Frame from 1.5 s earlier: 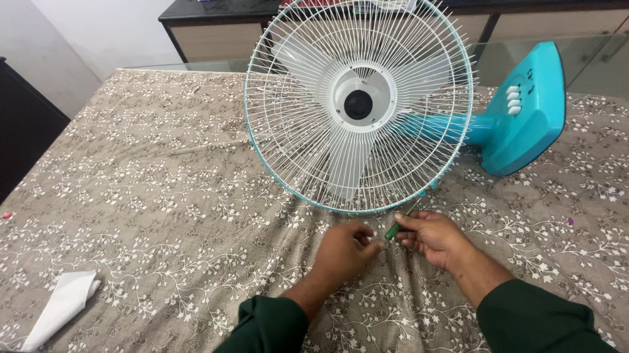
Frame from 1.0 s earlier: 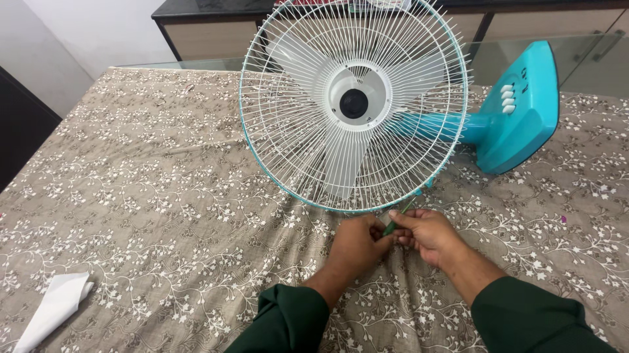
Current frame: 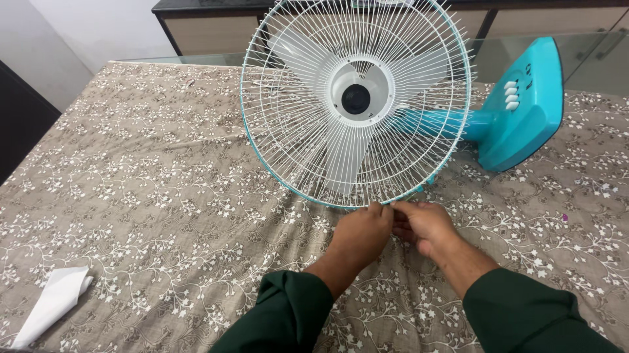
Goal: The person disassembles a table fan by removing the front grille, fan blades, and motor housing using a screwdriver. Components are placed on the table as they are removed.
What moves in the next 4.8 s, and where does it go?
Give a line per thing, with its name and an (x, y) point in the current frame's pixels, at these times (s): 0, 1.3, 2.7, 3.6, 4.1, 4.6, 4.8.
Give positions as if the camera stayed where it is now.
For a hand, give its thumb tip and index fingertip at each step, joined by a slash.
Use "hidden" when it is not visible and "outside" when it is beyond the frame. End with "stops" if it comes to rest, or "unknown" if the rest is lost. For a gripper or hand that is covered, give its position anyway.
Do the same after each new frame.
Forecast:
left hand: (381, 227)/(380, 219) (394, 221)/(387, 219) (392, 212)/(393, 221) (392, 217)/(388, 220) (387, 222)/(378, 223) (388, 213)/(383, 224) (388, 222)/(387, 221)
right hand: (397, 203)/(395, 207) (396, 201)/(401, 208) (400, 203)/(403, 200) stops

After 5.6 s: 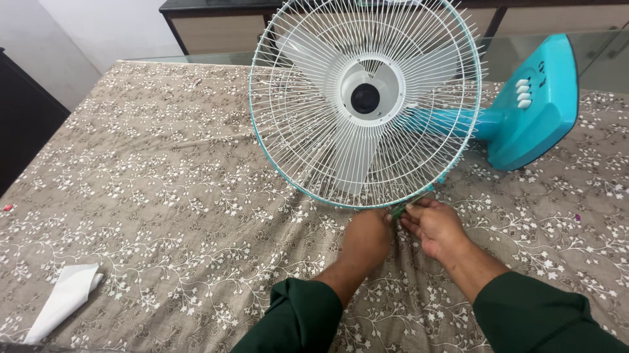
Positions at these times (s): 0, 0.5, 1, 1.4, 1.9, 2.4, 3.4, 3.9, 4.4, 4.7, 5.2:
green-handled screwdriver: (403, 208) (402, 212) (408, 212) (422, 215) (440, 220) (460, 226) stops
white wire front grille: (370, 89) (370, 89) (370, 89) (370, 89) (370, 89) (370, 89) (373, 101) (372, 97) (369, 101) (370, 109) (360, 109)
left hand: (391, 215)/(389, 220) (397, 226)/(388, 218) (400, 227)/(394, 221) (400, 221)/(387, 230) (284, 172)/(279, 175) (254, 146)/(244, 131) (267, 152)/(253, 137) (267, 153)/(255, 140) (264, 153)/(251, 139) (262, 152)/(249, 135) (244, 164)/(229, 150)
right hand: (409, 205)/(410, 202) (403, 204)/(408, 200) (408, 207)/(407, 204) (437, 213)/(451, 199) (456, 190)/(472, 185) (485, 141)/(486, 127) (476, 133)/(482, 124) (473, 132)/(481, 121) (466, 135)/(482, 123) (466, 154)/(483, 143) (462, 151)/(488, 138)

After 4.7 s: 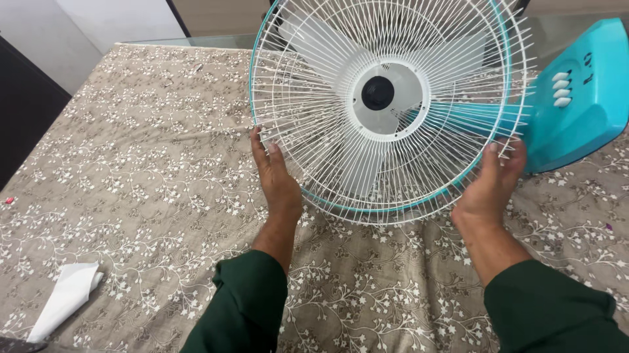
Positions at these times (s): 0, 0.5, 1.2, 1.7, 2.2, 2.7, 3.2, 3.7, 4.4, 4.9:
white wire front grille: (388, 98) (377, 98) (299, 98) (171, 22) (116, 136) (117, 211) (136, 192) (152, 189) stops
left hand: (270, 145)/(256, 126) (250, 159)/(234, 143) (143, 194)/(185, 192) outside/(16, 245) outside (144, 288)/(107, 313) (152, 276)/(139, 275) (206, 226)/(195, 236) (272, 158)/(270, 161) (263, 156)/(291, 154)
right hand: (494, 147)/(513, 135) (490, 145)/(521, 130) (419, 148)/(458, 129) (258, 259)/(270, 182) (249, 196)/(239, 193) (223, 180)/(221, 186) (232, 219)/(247, 195) (302, 184)/(300, 182) (499, 166)/(517, 170) (539, 139)/(597, 126)

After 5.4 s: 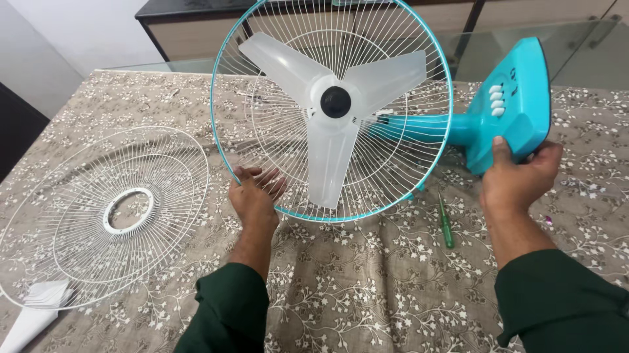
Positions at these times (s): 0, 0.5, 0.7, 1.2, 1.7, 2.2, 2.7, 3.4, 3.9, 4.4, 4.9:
turquoise fan body with rear grille: (405, 127) (428, 129) (432, 138) stops
left hand: (234, 167)/(256, 174) (245, 190)/(267, 193) (252, 197)/(275, 198) (278, 208)/(278, 204) (303, 226)/(302, 228) (301, 228)/(301, 228) (295, 227)/(290, 229) (377, 246)/(381, 238) (401, 241)/(393, 240) (397, 239)/(390, 239) (402, 249)/(397, 239)
right hand: (496, 140)/(529, 138) (532, 160)/(570, 160) (537, 176)/(573, 174) (426, 207)/(449, 195) (350, 252)/(349, 239) (352, 258)/(353, 240) (382, 252)/(384, 244) (428, 233)/(422, 235) (430, 237)/(418, 231) (429, 237)/(421, 232) (432, 241)/(435, 240)

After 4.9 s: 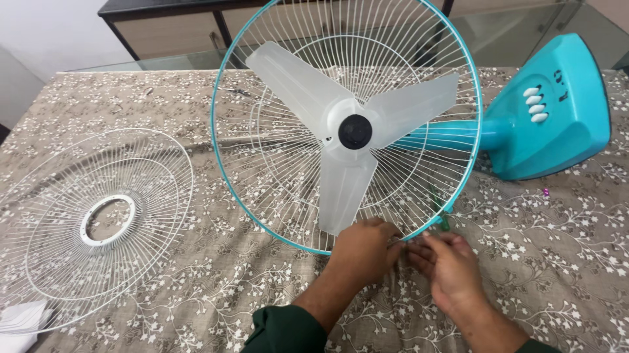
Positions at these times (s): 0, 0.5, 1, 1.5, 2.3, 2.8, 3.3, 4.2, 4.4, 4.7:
left hand: (399, 247)/(394, 237) (328, 173)/(318, 147) (342, 168)/(338, 95) (339, 169)/(340, 100) (357, 176)/(320, 122) (364, 218)/(359, 202) (340, 196)/(327, 151) (334, 185)/(320, 151) (332, 170)/(308, 120) (334, 171)/(320, 115)
right hand: (427, 235)/(431, 234) (382, 185)/(396, 177) (332, 141)/(361, 122) (343, 148)/(359, 129) (341, 140)/(362, 133) (337, 145)/(366, 150) (350, 161)/(369, 145) (350, 162)/(367, 137) (355, 153)/(368, 130) (353, 147)/(342, 119)

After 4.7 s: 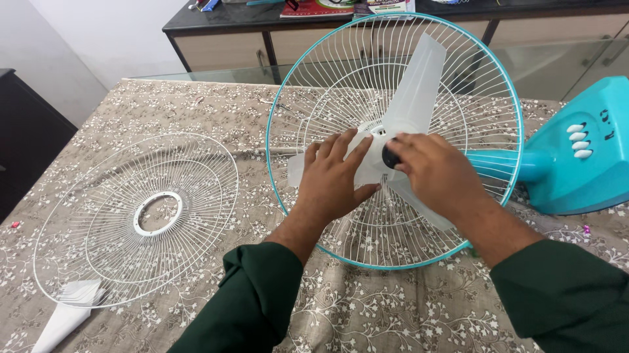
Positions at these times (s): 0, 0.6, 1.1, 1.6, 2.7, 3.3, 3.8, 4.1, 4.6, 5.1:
round black blade cap: (395, 154) (395, 155) (399, 212) (401, 242) (255, 240) (248, 238) stops
left hand: (376, 189)/(369, 136) (375, 196)/(363, 148) (380, 200)/(353, 148) (402, 264)/(400, 228) (275, 233)/(254, 217) (383, 155)/(358, 133) (392, 159)/(366, 149) (392, 160)/(364, 151) (394, 159)/(365, 150) (396, 154)/(373, 146)
right hand: (398, 168)/(390, 141) (392, 171)/(390, 154) (396, 222)/(393, 207) (393, 245)/(401, 227) (374, 267)/(378, 254) (410, 156)/(430, 131) (402, 157)/(418, 146) (402, 158)/(419, 153) (401, 158)/(423, 152) (409, 152)/(429, 137)

